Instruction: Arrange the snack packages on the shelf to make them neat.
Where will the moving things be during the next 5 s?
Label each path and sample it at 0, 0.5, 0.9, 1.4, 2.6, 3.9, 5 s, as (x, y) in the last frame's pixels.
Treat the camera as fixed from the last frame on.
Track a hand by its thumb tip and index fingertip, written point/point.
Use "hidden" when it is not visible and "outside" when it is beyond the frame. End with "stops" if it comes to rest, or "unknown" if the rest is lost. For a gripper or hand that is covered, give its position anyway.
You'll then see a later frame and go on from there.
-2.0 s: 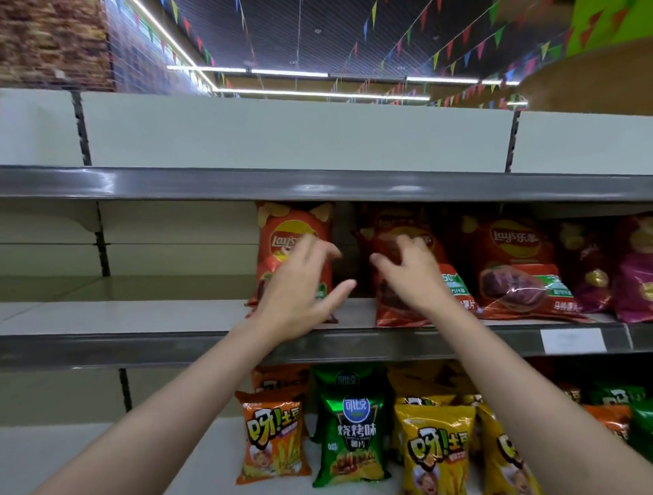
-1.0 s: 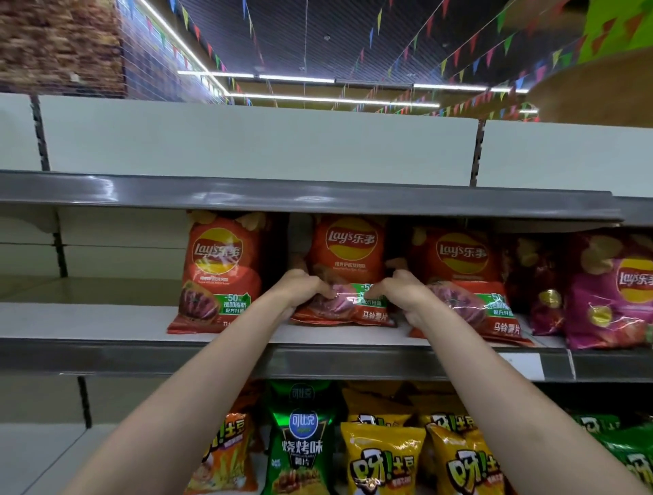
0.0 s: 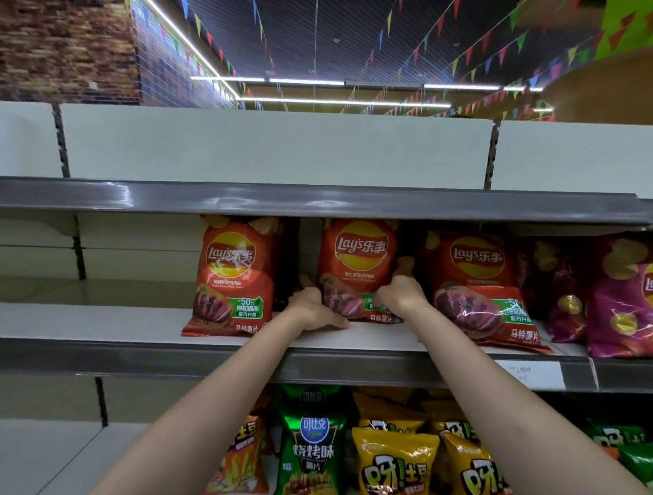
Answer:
red Lay's chip bag: (482, 289) (482, 289) (481, 288) (470, 276) (457, 272) stops
pink Lay's chip bag: (624, 296) (624, 296) (624, 296) (624, 296) (624, 296) (588, 294) (603, 293)
left hand: (352, 321)/(316, 292) (395, 280)/(372, 269) (486, 307)/(436, 303) (484, 315)/(445, 294) (578, 315)/(540, 290) (602, 250)/(562, 263) (632, 354)/(575, 299)
right hand: (379, 295)/(389, 281) (429, 280)/(431, 254) (501, 302)/(518, 288) (490, 307)/(497, 282) (618, 312)/(603, 294) (643, 250)/(621, 250) (649, 352)/(633, 277)

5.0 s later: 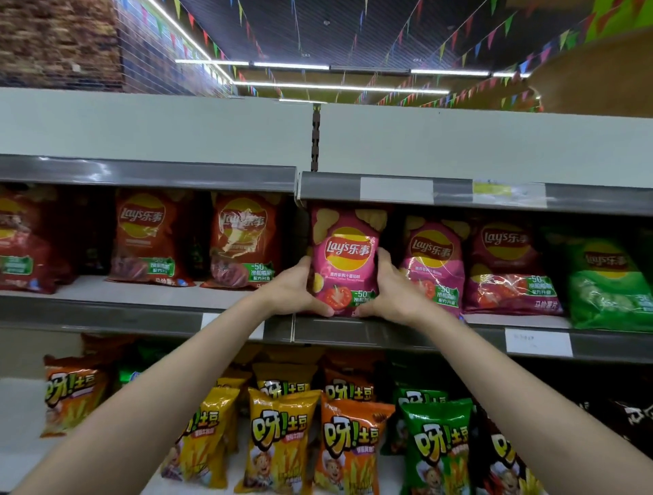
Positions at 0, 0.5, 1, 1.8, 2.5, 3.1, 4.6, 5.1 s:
pink Lay's chip bag: (434, 265) (434, 265) (433, 267) (423, 252) (418, 253) stops
pink Lay's chip bag: (509, 267) (509, 267) (509, 267) (509, 267) (509, 267) (509, 267) (493, 255) (505, 253)
left hand: (336, 312)/(323, 266) (342, 259)/(314, 224) (429, 282)/(406, 242) (419, 281)/(377, 260) (418, 284)/(390, 270) (467, 290)/(441, 257) (482, 287)/(459, 273) (512, 275)/(486, 253)
right hand: (351, 310)/(372, 247) (353, 286)/(385, 240) (437, 287)/(467, 272) (439, 290)/(457, 252) (430, 291)/(443, 261) (507, 285)/(517, 264) (515, 290)/(515, 286) (540, 271)/(542, 245)

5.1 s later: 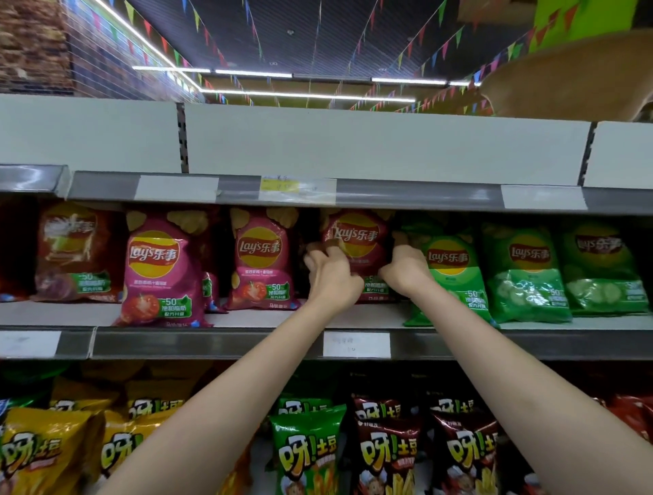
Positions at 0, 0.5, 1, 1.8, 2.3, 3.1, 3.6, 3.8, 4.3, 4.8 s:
green Lay's chip bag: (449, 274) (445, 274) (442, 270) (437, 261) stops
green Lay's chip bag: (525, 272) (525, 272) (525, 272) (525, 272) (525, 272) (521, 272) (515, 265) (507, 260) (508, 262) (515, 263)
left hand: (348, 275)/(330, 254) (455, 291)/(411, 281) (437, 301)/(415, 289) (413, 281)/(395, 277) (420, 268)/(401, 263) (499, 271)/(489, 263) (518, 298)/(479, 273) (502, 292)/(469, 269) (503, 294)/(473, 276) (474, 271)/(448, 257)
right hand: (384, 270)/(393, 244) (468, 274)/(484, 245) (463, 302)/(470, 269) (454, 292)/(463, 273) (460, 268)/(464, 268) (521, 260)/(529, 249) (537, 295)/(543, 273) (521, 293)/(530, 274) (523, 289)/(528, 272) (527, 263)/(539, 256)

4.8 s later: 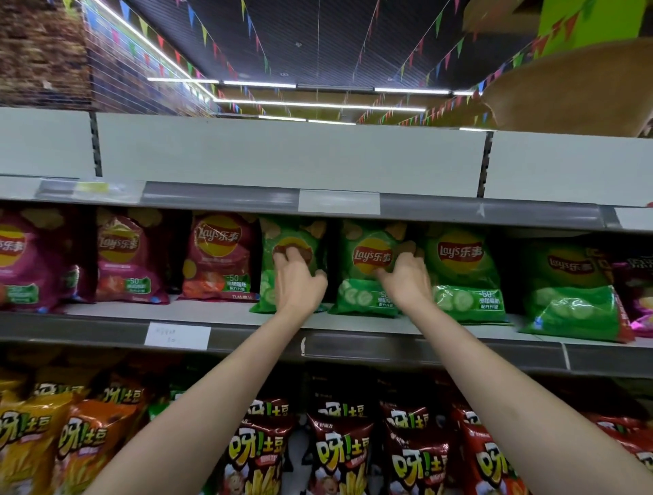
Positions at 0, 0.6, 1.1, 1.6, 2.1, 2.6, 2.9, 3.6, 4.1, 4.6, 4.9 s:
green Lay's bag with red stripe: (575, 290) (575, 290) (575, 290) (575, 290) (575, 290) (575, 290) (575, 290) (575, 290) (572, 286) (558, 279) (556, 276)
left hand: (318, 272)/(298, 259) (269, 269)/(266, 248) (265, 257)/(253, 260) (350, 275)/(346, 264) (435, 293)/(415, 281) (437, 298)/(409, 278) (434, 296)/(411, 281) (524, 294)/(494, 279) (578, 306)/(527, 296) (553, 310)/(520, 293) (543, 310)/(511, 290)
right hand: (377, 268)/(397, 261) (305, 283)/(326, 270) (307, 274)/(327, 255) (367, 276)/(376, 274) (482, 287)/(502, 272) (480, 300)/(484, 283) (478, 298)/(482, 285) (560, 288)/(552, 271) (604, 304)/(601, 308) (593, 309)/(589, 289) (588, 309)/(583, 295)

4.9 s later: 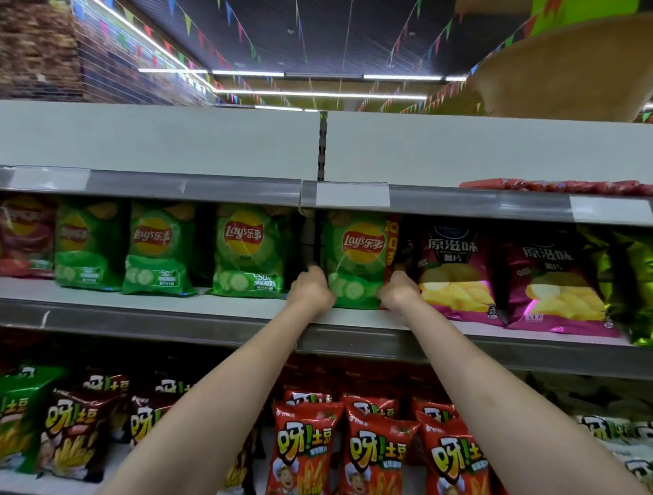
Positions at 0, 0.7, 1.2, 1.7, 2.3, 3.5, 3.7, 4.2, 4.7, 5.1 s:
magenta Copico chip bag: (455, 272) (455, 272) (450, 269) (441, 261) (447, 262) stops
magenta Copico chip bag: (557, 284) (557, 284) (557, 284) (557, 284) (557, 284) (530, 270) (530, 269) (539, 268) stops
lime green Copico chip bag: (633, 286) (633, 286) (633, 286) (633, 286) (633, 286) (633, 286) (633, 286) (633, 286) (637, 286) (618, 278)
left hand: (330, 292)/(311, 272) (360, 277)/(341, 269) (438, 290)/(409, 278) (436, 292)/(400, 276) (479, 285)/(454, 275) (506, 301)/(482, 279) (508, 301)/(485, 285) (592, 279)/(563, 271) outside/(643, 301) outside/(611, 292)
right hand: (381, 292)/(391, 278) (422, 277)/(424, 265) (469, 292)/(486, 282) (470, 298)/(468, 296) (520, 270)/(518, 254) (551, 293)/(560, 283) (552, 293)/(560, 291) (596, 274)/(597, 256) outside outside

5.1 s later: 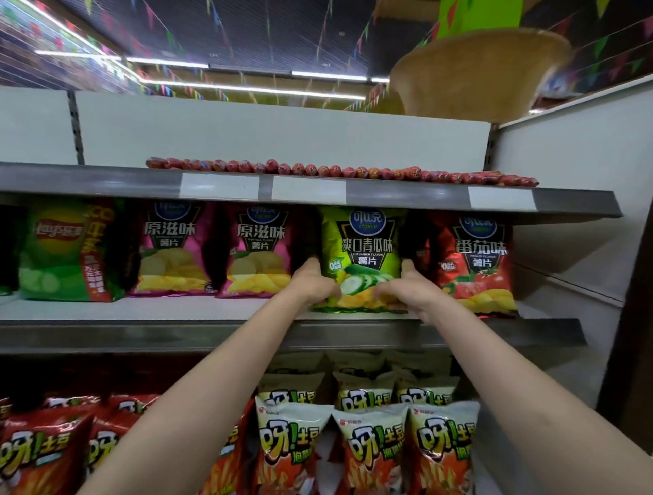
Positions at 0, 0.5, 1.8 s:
red tomato Copico chip bag: (475, 263) (475, 263) (458, 260)
left hand: (342, 297)/(326, 270) (328, 273)/(305, 249) (440, 298)/(415, 272)
right hand: (367, 293)/(394, 262) (384, 288)/(407, 248) (481, 302)/(493, 273)

